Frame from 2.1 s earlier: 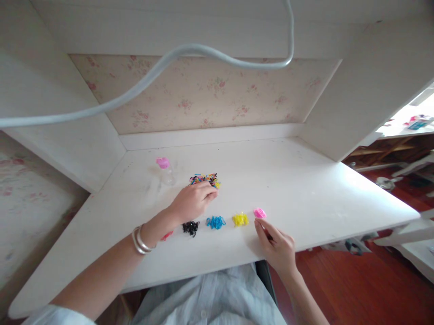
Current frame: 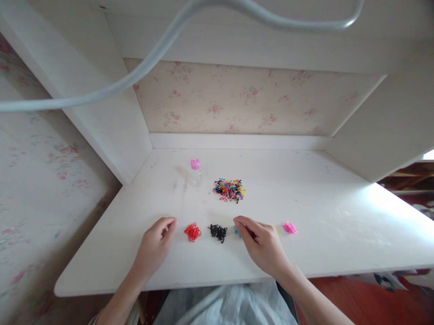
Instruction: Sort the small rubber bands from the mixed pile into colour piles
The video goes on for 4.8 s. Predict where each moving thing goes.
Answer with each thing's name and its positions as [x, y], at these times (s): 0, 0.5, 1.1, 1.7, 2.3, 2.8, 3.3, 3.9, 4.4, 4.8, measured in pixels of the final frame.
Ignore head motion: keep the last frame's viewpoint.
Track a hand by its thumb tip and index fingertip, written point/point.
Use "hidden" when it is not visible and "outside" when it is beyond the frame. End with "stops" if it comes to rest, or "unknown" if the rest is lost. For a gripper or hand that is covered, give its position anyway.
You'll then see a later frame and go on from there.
small red rubber band: [221, 199] [221, 199] [221, 195] [196, 219] hidden hidden hidden hidden hidden hidden
small pink rubber band: hidden hidden hidden [231, 202] [231, 202] [229, 202] [290, 224] hidden hidden hidden
left hand: [176, 223]/[178, 224] [222, 204]/[220, 203] [222, 195]/[219, 197] [196, 214]/[195, 222] [186, 217]/[186, 222] [170, 232]/[170, 232] [173, 231]/[173, 232] [178, 227]/[177, 228] [202, 205]/[203, 203] [207, 199]/[206, 202]
right hand: [239, 226]/[233, 226] [272, 243]/[265, 236] [272, 248]/[265, 240] [270, 245]/[264, 239] [235, 210]/[233, 210] [229, 203]/[229, 205] [293, 225]/[288, 226] [305, 228]/[299, 227] [315, 230]/[311, 229] [312, 230]/[308, 229]

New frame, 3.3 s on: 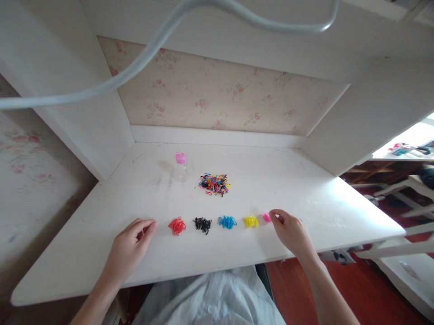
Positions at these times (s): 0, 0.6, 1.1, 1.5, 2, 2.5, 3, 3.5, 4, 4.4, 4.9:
small pink rubber band: [198, 189] [198, 189] [198, 189] [198, 189] [256, 208] [270, 214] hidden hidden hidden hidden hidden
small red rubber band: [209, 193] [209, 193] [209, 193] [209, 193] [209, 193] [209, 193] [209, 193] [209, 193] [208, 192] [191, 207] [176, 221]
left hand: [156, 226]/[157, 227] [162, 222]/[161, 223] [188, 199]/[188, 197] [193, 193]/[191, 196] [255, 209]/[251, 211] [265, 218]/[264, 217] [238, 189]/[237, 193] [159, 221]/[159, 220] [160, 221]/[161, 221] stops
right hand: [271, 214]/[268, 215] [281, 217]/[276, 216] [289, 217]/[287, 218] [287, 218]/[284, 218] [287, 219]/[284, 218] [287, 220]/[284, 218] [288, 218]/[284, 217] [231, 203]/[227, 204] [211, 194]/[214, 196] [197, 205]/[197, 209] [184, 222]/[183, 225]

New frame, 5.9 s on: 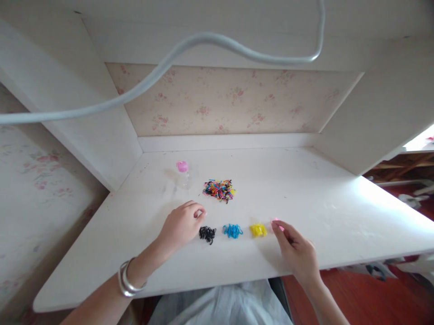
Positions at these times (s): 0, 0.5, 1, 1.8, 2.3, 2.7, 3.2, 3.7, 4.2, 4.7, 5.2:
small pink rubber band: hidden hidden hidden [214, 192] [212, 190] [220, 193] [279, 211] [286, 217] hidden hidden hidden
left hand: [202, 212]/[203, 214] [220, 195]/[216, 200] [217, 196]/[215, 199] [214, 193]/[214, 196] [212, 190]/[212, 192] [219, 192]/[219, 196] [274, 219]/[272, 222] [279, 219]/[276, 221] [222, 193]/[225, 192] [156, 234]/[158, 230] [156, 235]/[160, 231]
right hand: [274, 227]/[272, 225] [284, 232]/[282, 227] [282, 233]/[279, 227] [281, 231]/[278, 227] [280, 231]/[277, 227] [281, 232]/[279, 227] [303, 231]/[300, 227] [302, 232]/[298, 227] [298, 231]/[296, 226] [252, 215]/[250, 215] [226, 203]/[226, 206]

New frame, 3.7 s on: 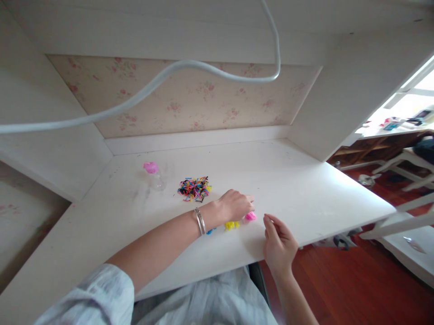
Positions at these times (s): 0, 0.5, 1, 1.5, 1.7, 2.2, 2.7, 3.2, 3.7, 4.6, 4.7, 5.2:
small black rubber band: [201, 200] [201, 200] [201, 200] [201, 200] [200, 202] [187, 217] [176, 228] hidden hidden hidden hidden hidden
small black rubber band: hidden hidden hidden hidden hidden hidden hidden hidden [199, 195] [191, 199] [186, 202] [172, 234]
left hand: [247, 211]/[245, 212] [185, 192]/[190, 190] [121, 243]/[125, 238] [119, 244]/[127, 239] [120, 243]/[127, 239] [122, 244]/[129, 239] [121, 243]/[129, 239] [183, 218]/[184, 221] [201, 201]/[200, 202] [192, 197]/[190, 205] [186, 201]/[186, 206] [169, 237]/[171, 241]
right hand: [267, 220]/[265, 216] [263, 220]/[263, 215] [219, 210]/[220, 211] [198, 201]/[201, 203] [198, 202]/[201, 204] [188, 214]/[189, 217] [182, 228]/[179, 232] [229, 231]/[227, 227] [233, 234]/[229, 228] [231, 235]/[227, 229] [231, 235]/[227, 229] [225, 234]/[222, 230]

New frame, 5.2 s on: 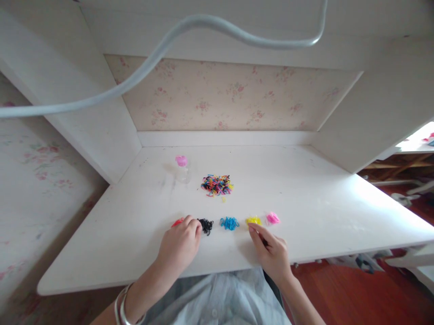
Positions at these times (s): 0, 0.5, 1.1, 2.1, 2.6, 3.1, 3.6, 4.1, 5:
small yellow rubber band: [224, 200] [224, 201] [241, 205] hidden hidden hidden hidden hidden hidden
small yellow rubber band: hidden hidden hidden hidden [214, 194] [212, 193] [255, 217] hidden hidden
left hand: [198, 227]/[199, 231] [189, 224]/[191, 226] [160, 227]/[160, 226] [195, 213]/[194, 215] [216, 197]/[213, 197] [212, 192]/[210, 194] [251, 223]/[250, 228] [245, 218]/[243, 223] [158, 221]/[158, 224]
right hand: [253, 231]/[248, 227] [228, 201]/[228, 202] [244, 205]/[240, 208] [288, 220]/[286, 218] [292, 225]/[290, 223] [290, 225]/[288, 223] [290, 225]/[287, 223] [290, 226]/[288, 223] [222, 192]/[222, 194]

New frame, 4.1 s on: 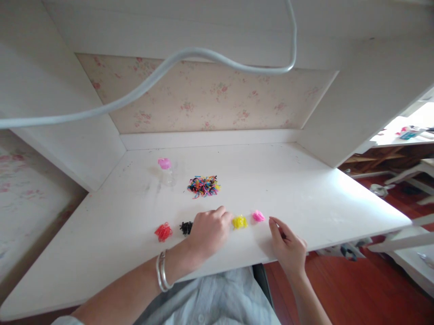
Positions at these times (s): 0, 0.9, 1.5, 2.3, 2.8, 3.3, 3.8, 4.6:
small pink rubber band: hidden hidden hidden [208, 194] [215, 193] [223, 190] [251, 197] hidden
left hand: [227, 219]/[226, 224] [137, 228]/[139, 231] [140, 229]/[142, 231] [142, 230]/[144, 231] [143, 231]/[144, 232] [144, 231]/[145, 231] [146, 231]/[146, 231] [184, 220]/[185, 224]
right hand: [272, 223]/[271, 220] [206, 194]/[208, 195] [210, 190]/[212, 194] [208, 194]/[210, 196] [217, 192]/[218, 199] [224, 190]/[224, 193] [253, 200]/[253, 199] [267, 216]/[264, 213]

